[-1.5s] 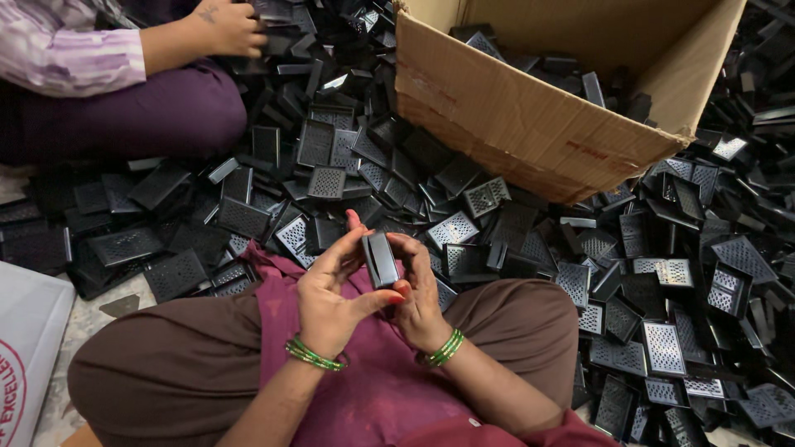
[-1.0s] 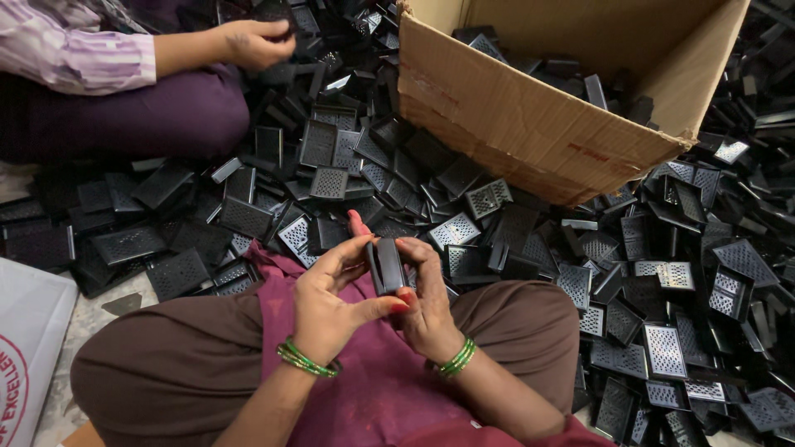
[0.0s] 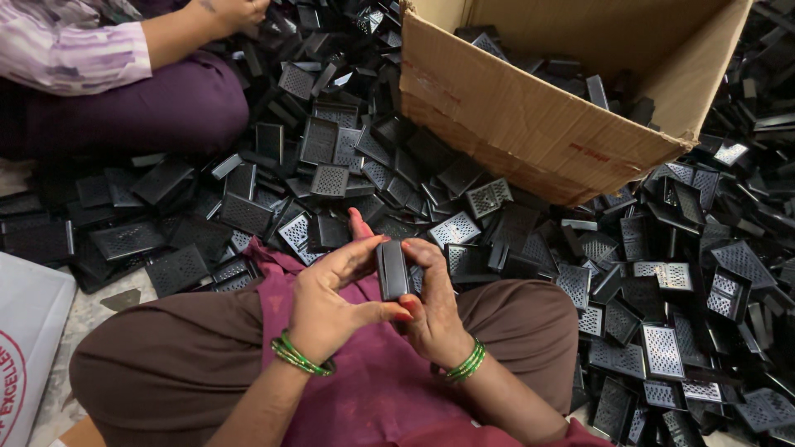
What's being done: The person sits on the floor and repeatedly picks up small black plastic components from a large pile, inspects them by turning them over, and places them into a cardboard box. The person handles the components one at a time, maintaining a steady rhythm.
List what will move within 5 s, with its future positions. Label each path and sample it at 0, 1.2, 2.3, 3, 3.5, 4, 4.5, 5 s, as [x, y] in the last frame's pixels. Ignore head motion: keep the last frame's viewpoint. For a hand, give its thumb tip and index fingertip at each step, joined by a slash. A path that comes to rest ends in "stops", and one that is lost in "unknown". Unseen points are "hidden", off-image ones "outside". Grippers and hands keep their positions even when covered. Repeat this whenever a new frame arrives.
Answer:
black perforated plastic case: [393, 269] [351, 263] hidden hidden hidden hidden hidden hidden
black perforated plastic case half: hidden hidden [342, 230] [369, 275] [330, 253] [324, 250] [355, 300] [363, 282]
black perforated plastic case: hidden hidden hidden hidden hidden [421, 230] [392, 298] [387, 281]
left hand: [400, 309]/[380, 237] [321, 234]/[330, 239] [323, 252]/[319, 255] [369, 294]/[355, 260] [323, 267]/[337, 252] [321, 257]/[330, 238] [366, 313]/[360, 290] [384, 304]/[364, 271]
right hand: [405, 298]/[410, 247] [355, 297]/[366, 270] [446, 263]/[445, 227] [439, 248]/[443, 231] [390, 254]/[396, 233] [425, 254]/[431, 250] [394, 307]/[393, 297] [390, 291]/[390, 260]

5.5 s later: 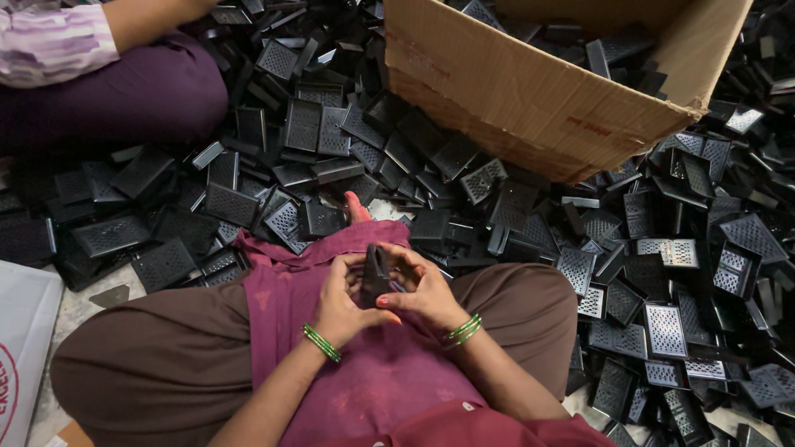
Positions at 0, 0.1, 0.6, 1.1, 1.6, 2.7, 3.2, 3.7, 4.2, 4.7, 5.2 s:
black perforated plastic case half: [371, 276] [373, 276] [352, 262] [331, 249] stops
black perforated plastic case: [383, 273] [383, 275] [510, 227] [485, 231] [398, 273] [406, 286] [401, 271] [381, 278] [443, 185] [618, 58] hidden
black perforated plastic case half: hidden hidden hidden [428, 222] [390, 276] [398, 288] [396, 274] [381, 278] [443, 185] [618, 58] hidden
left hand: [396, 317]/[367, 260] [396, 321]/[369, 261] [374, 244]/[345, 210] [435, 238]/[411, 224] [395, 307]/[387, 263] [394, 329]/[383, 263] [403, 318]/[395, 265] [371, 277]/[368, 274] [359, 254]/[346, 245] [317, 241]/[317, 210] [303, 240]/[278, 205]
right hand: [383, 305]/[381, 247] [383, 306]/[381, 248] [487, 224]/[509, 200] [479, 235]/[487, 217] [406, 282]/[400, 246] [409, 322]/[409, 261] [395, 298]/[410, 243] [395, 257]/[396, 261] [447, 214]/[457, 192] [609, 93]/[697, 77] [398, 262]/[398, 243]

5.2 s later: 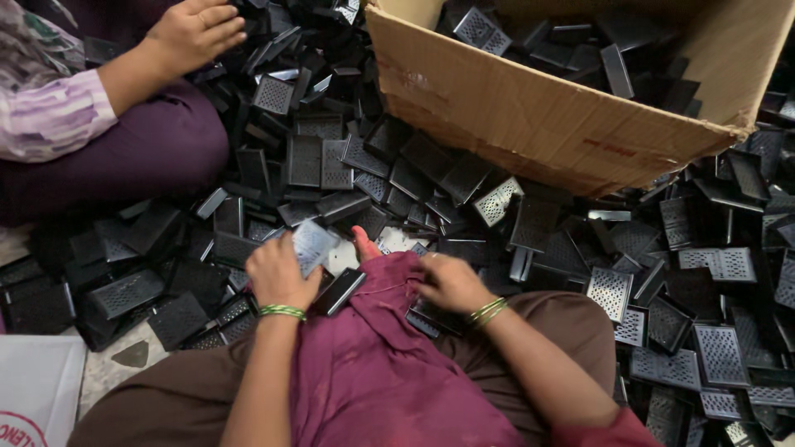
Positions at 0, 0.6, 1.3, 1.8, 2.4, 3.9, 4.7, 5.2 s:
black perforated plastic case: [311, 246] [296, 278] [363, 291] [370, 285] [377, 293] [379, 297] [379, 298] [363, 299]
left hand: [317, 270]/[289, 237] [302, 292]/[308, 281] [371, 300]/[358, 273] [373, 310]/[359, 280] [369, 301]/[384, 284] [375, 308]/[372, 283] [397, 314]/[380, 290] [363, 299]/[352, 270]
right hand: [414, 288]/[414, 268] [372, 263]/[368, 248] [385, 286]/[368, 246] [382, 286]/[377, 256] [382, 281]/[381, 262] [379, 287]/[374, 268] [389, 276]/[374, 264] [373, 315]/[372, 265]

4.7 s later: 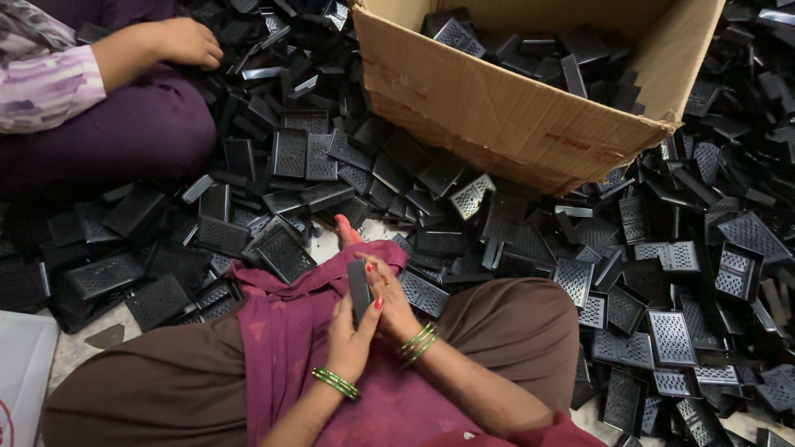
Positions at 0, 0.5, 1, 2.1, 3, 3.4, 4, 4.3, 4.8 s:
black perforated plastic case: [359, 289] [344, 287] [365, 305] hidden hidden hidden hidden hidden hidden
black perforated plastic case: hidden hidden hidden hidden [358, 296] [339, 275] [330, 277] [351, 280] [352, 283]
black perforated plastic case half: hidden hidden hidden hidden [435, 249] [408, 237] [384, 253] [369, 277] [363, 276]
left hand: [376, 305]/[360, 283] [344, 287]/[334, 261] [345, 289]/[343, 274] [280, 262]/[258, 249] [355, 324]/[347, 295] [347, 273]/[329, 260] [308, 256]/[328, 260] [338, 256]/[359, 257] [339, 256]/[357, 261]
right hand: [370, 268]/[356, 258] [354, 301]/[354, 254] [372, 273]/[383, 282] [456, 215]/[468, 202] [430, 255]/[440, 235] [409, 251]/[416, 227] [399, 239]/[395, 240] [385, 255]/[374, 257] [354, 283]/[359, 257]

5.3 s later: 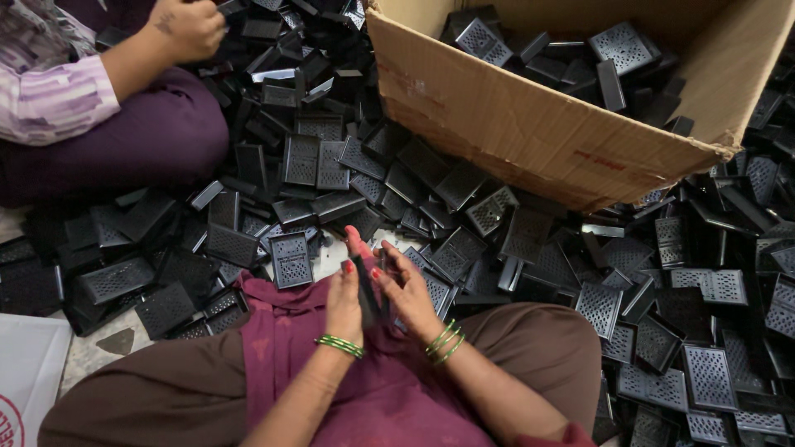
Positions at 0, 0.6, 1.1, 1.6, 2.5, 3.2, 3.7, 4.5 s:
black perforated plastic case: [365, 292] [372, 271] [379, 271] [370, 288] [640, 71] hidden hidden hidden
black perforated plastic case half: [375, 288] [375, 271] [381, 271] [370, 288] [640, 71] hidden hidden hidden
black perforated plastic case half: hidden hidden hidden hidden hidden hidden [359, 291] [341, 286]
black perforated plastic case half: hidden hidden hidden hidden hidden hidden [416, 206] [364, 276]
left hand: [346, 263]/[365, 260] [360, 276]/[374, 248] [381, 283]/[369, 261] [352, 275]/[346, 269] [347, 248]/[334, 224] [322, 222]/[320, 204] [353, 310]/[346, 303] [332, 270]/[354, 261]
right hand: [376, 278]/[381, 245] [372, 282]/[379, 251] [390, 275]/[383, 249] [384, 268]/[383, 273] [574, 145]/[584, 135] [441, 223]/[467, 182] [417, 246]/[433, 179] [379, 329]/[370, 234]

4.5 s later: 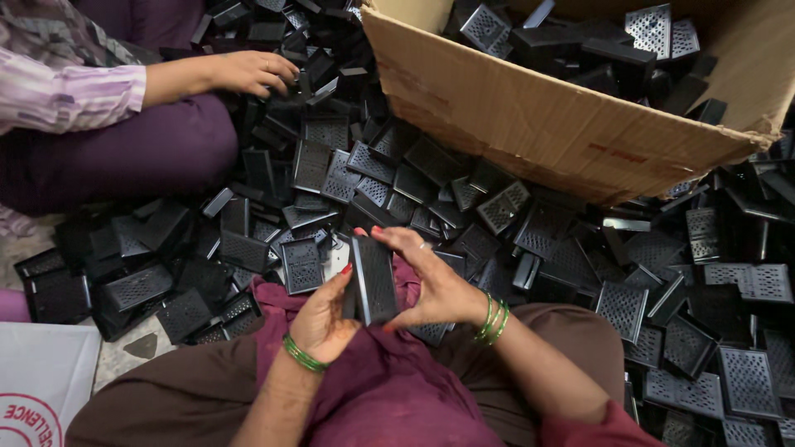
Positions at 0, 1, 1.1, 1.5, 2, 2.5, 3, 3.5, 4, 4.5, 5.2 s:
black perforated plastic case half: [353, 288] [357, 280] [357, 280] [371, 278] [377, 288] [374, 292] [369, 290] [383, 272] [338, 280] hidden hidden
black perforated plastic case half: [374, 278] [375, 277] [373, 277] [380, 274] [382, 287] [377, 291] [372, 290] [383, 272] [338, 280] hidden hidden
left hand: [343, 272]/[365, 262] [348, 272]/[378, 256] [354, 273]/[377, 256] [385, 310]/[359, 252] [379, 320]/[359, 259] [371, 320]/[352, 262] [370, 318]/[348, 256] [369, 288]/[373, 269] [318, 262]/[327, 264] [351, 260]/[334, 247] [395, 239]/[353, 197]
right hand: [391, 331]/[378, 236] [385, 332]/[379, 234] [382, 330]/[375, 234] [387, 313]/[380, 240] [390, 326]/[378, 256] [387, 326]/[372, 259] [382, 323]/[368, 260] [392, 250]/[387, 244] [356, 298]/[363, 285] [662, 72]/[725, 58] [428, 241]/[432, 202]

